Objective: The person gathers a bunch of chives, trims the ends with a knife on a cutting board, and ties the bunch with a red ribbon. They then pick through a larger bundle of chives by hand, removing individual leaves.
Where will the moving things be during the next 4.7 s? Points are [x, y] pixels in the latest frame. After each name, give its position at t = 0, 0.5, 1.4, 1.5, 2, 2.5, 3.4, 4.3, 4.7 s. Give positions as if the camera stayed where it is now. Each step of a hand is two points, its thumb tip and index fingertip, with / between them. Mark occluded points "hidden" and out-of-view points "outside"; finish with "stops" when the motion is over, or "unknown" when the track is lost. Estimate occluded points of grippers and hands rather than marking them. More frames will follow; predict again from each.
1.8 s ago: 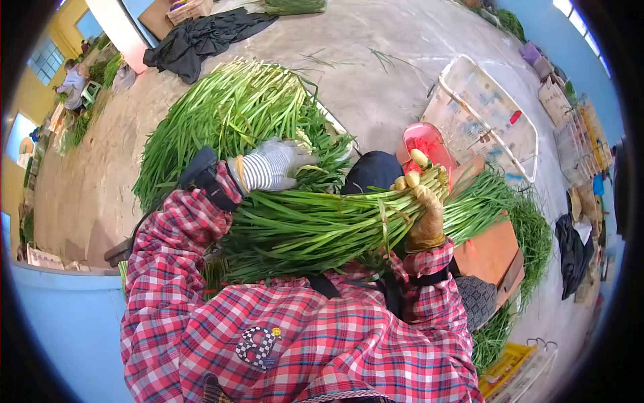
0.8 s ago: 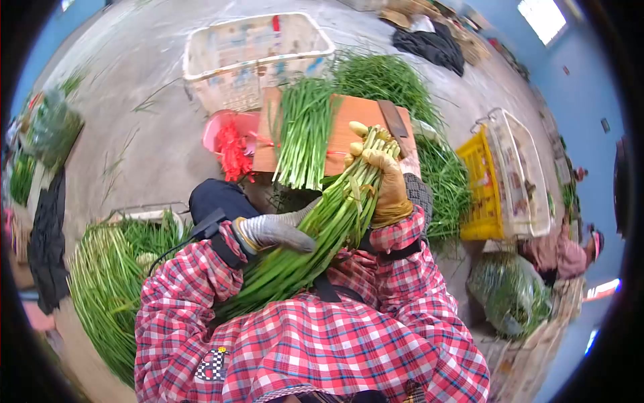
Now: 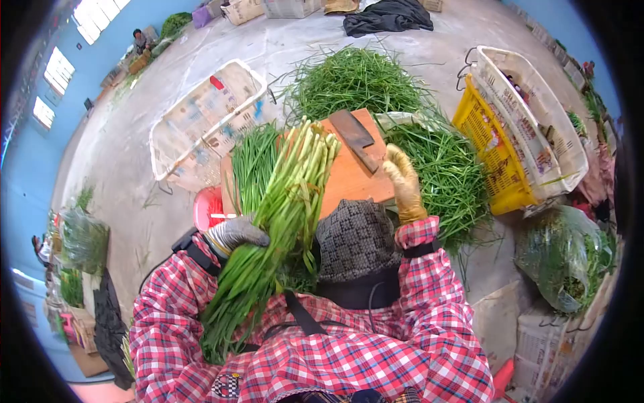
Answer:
large bunch of green chives: [274, 227] [341, 170] [342, 184] [343, 184] [348, 184] [347, 186] [342, 188] [332, 176] [306, 228]
cleaver knife: [353, 136] [365, 174] [415, 166] [396, 171] [390, 179] [388, 179] [366, 178] [383, 169] [377, 160]
left hand: [268, 244]/[286, 220] [334, 189]/[337, 166] [333, 203]/[331, 171] [334, 204]/[332, 171] [338, 204]/[336, 175] [338, 205]/[336, 177] [333, 206]/[330, 176] [340, 180]/[335, 147] [298, 254]/[310, 191]
right hand: [387, 161]/[388, 146] [368, 190]/[374, 165] [428, 210]/[436, 186] [412, 215]/[419, 187] [405, 216]/[411, 195] [405, 214]/[408, 202] [369, 190]/[375, 182] [395, 200]/[396, 177] [392, 227]/[399, 145]

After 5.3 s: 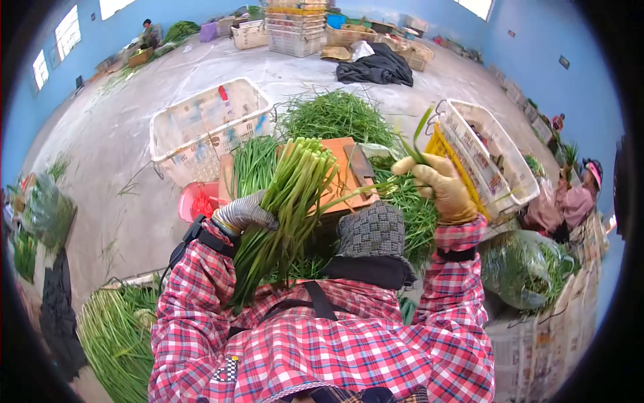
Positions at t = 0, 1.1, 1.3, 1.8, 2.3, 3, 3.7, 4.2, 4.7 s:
large bunch of green chives: [284, 210] [362, 152] [375, 89] [332, 199] [300, 163] [312, 178] [328, 201] [313, 203] [285, 198]
left hand: [275, 230]/[295, 199] [254, 212]/[270, 190] [245, 185]/[321, 217] [317, 179]/[347, 188] [284, 162]/[308, 163] [276, 216]/[294, 201] [288, 232]/[305, 224] [278, 219]/[291, 220] [254, 213]/[272, 206]
right hand: [416, 169]/[400, 168] [425, 62]/[437, 32] [423, 23]/outside [283, 278]/[250, 277] [270, 272]/[242, 262] [370, 161]/[362, 153] [375, 107]/[369, 107] [478, 58]/[479, 56] [318, 248]/[311, 228]

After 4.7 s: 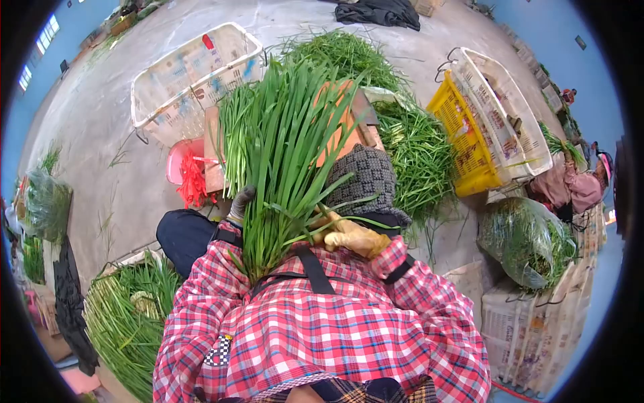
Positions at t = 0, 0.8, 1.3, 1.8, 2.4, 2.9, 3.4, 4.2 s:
large bunch of green chives: [284, 171] [285, 104] [294, 91] [333, 163] [335, 203] [219, 183] [140, 206] [112, 231]
left hand: [248, 193]/[268, 181] [312, 182]/[276, 110] [319, 160]/[312, 119] [182, 185]/[180, 125] [189, 171]/[196, 76] [97, 123]/[169, 54] [47, 171]/[82, 85] [32, 223]/[35, 172]
right hand: [328, 238]/[316, 207] [259, 120]/[267, 81] [253, 134]/[257, 93] [359, 78]/[354, 65] [327, 111]/[314, 88] [98, 105]/[118, 55] [246, 245]/[203, 172] [295, 231]/[281, 226]

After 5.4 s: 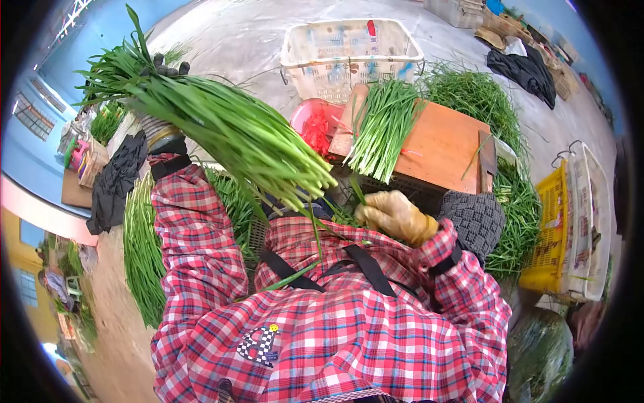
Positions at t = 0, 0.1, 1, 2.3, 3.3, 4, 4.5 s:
large bunch of green chives: [221, 129] [220, 125] [241, 113] [354, 50] [496, 155] [399, 122] [277, 134]
left hand: [134, 85]/[152, 63] [134, 82]/[148, 68] [164, 73]/[169, 72] [355, 20]/[373, 26] [387, 106]/[410, 61] [382, 26]/[410, 26] [199, 57]/[233, 22]
right hand: [363, 217]/[361, 215] [383, 229]/[383, 215] [338, 208]/[348, 146] [385, 92]/outside [571, 60]/[559, 49] outside [413, 188]/[394, 141]

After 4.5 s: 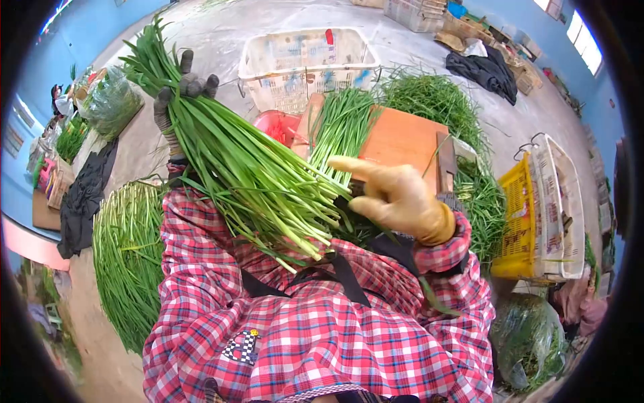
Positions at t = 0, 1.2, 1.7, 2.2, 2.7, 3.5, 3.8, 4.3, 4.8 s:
large bunch of green chives: [236, 161] [202, 158] [213, 160] [212, 159] [220, 156] [225, 157] [218, 158] [224, 162] [223, 167]
left hand: [163, 92]/[193, 54] [135, 119]/[145, 117] [151, 119]/[159, 119] [156, 120]/[161, 121] [171, 109]/[173, 107] [160, 126]/[164, 125] [151, 138]/[154, 138] [157, 134]/[165, 132] [156, 147]/[164, 147]
right hand: [359, 204]/[340, 165] [401, 222]/[398, 199] [339, 177]/[334, 184] [376, 188]/[368, 169] [303, 147]/[300, 158] [294, 173]/[298, 164] [332, 237]/[324, 236] [309, 165]/[308, 156] [354, 191]/[352, 187]

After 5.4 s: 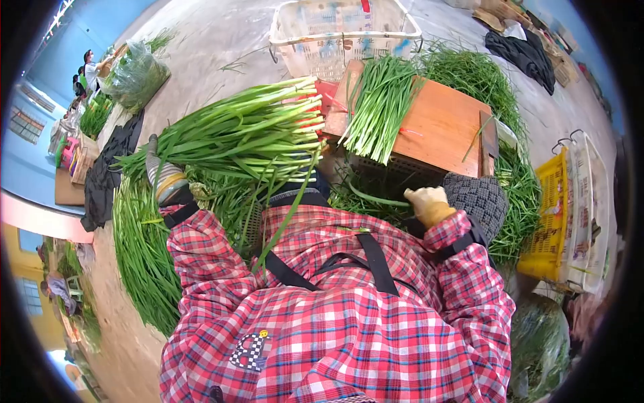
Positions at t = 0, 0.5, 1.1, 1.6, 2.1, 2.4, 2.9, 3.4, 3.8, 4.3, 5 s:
large bunch of green chives: [231, 133] [235, 142] [246, 143] [252, 150] [253, 159] [252, 158] [256, 148] [258, 149] [259, 149] [259, 150] [257, 132]
left hand: [153, 136]/[163, 134] [159, 141]/[170, 139] [167, 139]/[179, 137] [174, 140]/[187, 139] [181, 138]/[195, 139] [180, 147]/[193, 147] [191, 148]/[192, 140] [192, 145]/[198, 138] [201, 150]/[199, 139] [200, 143]/[202, 137] [191, 135]/[193, 129]
right hand: [414, 201]/[404, 190] [372, 206]/[369, 202] [315, 178]/[307, 170] [366, 183]/[354, 171] [314, 199]/[299, 182] [360, 194]/[359, 190] [313, 186]/[303, 176] [327, 190]/[322, 175] [315, 182]/[314, 167] [322, 155]/[317, 145] [321, 175]/[317, 168]

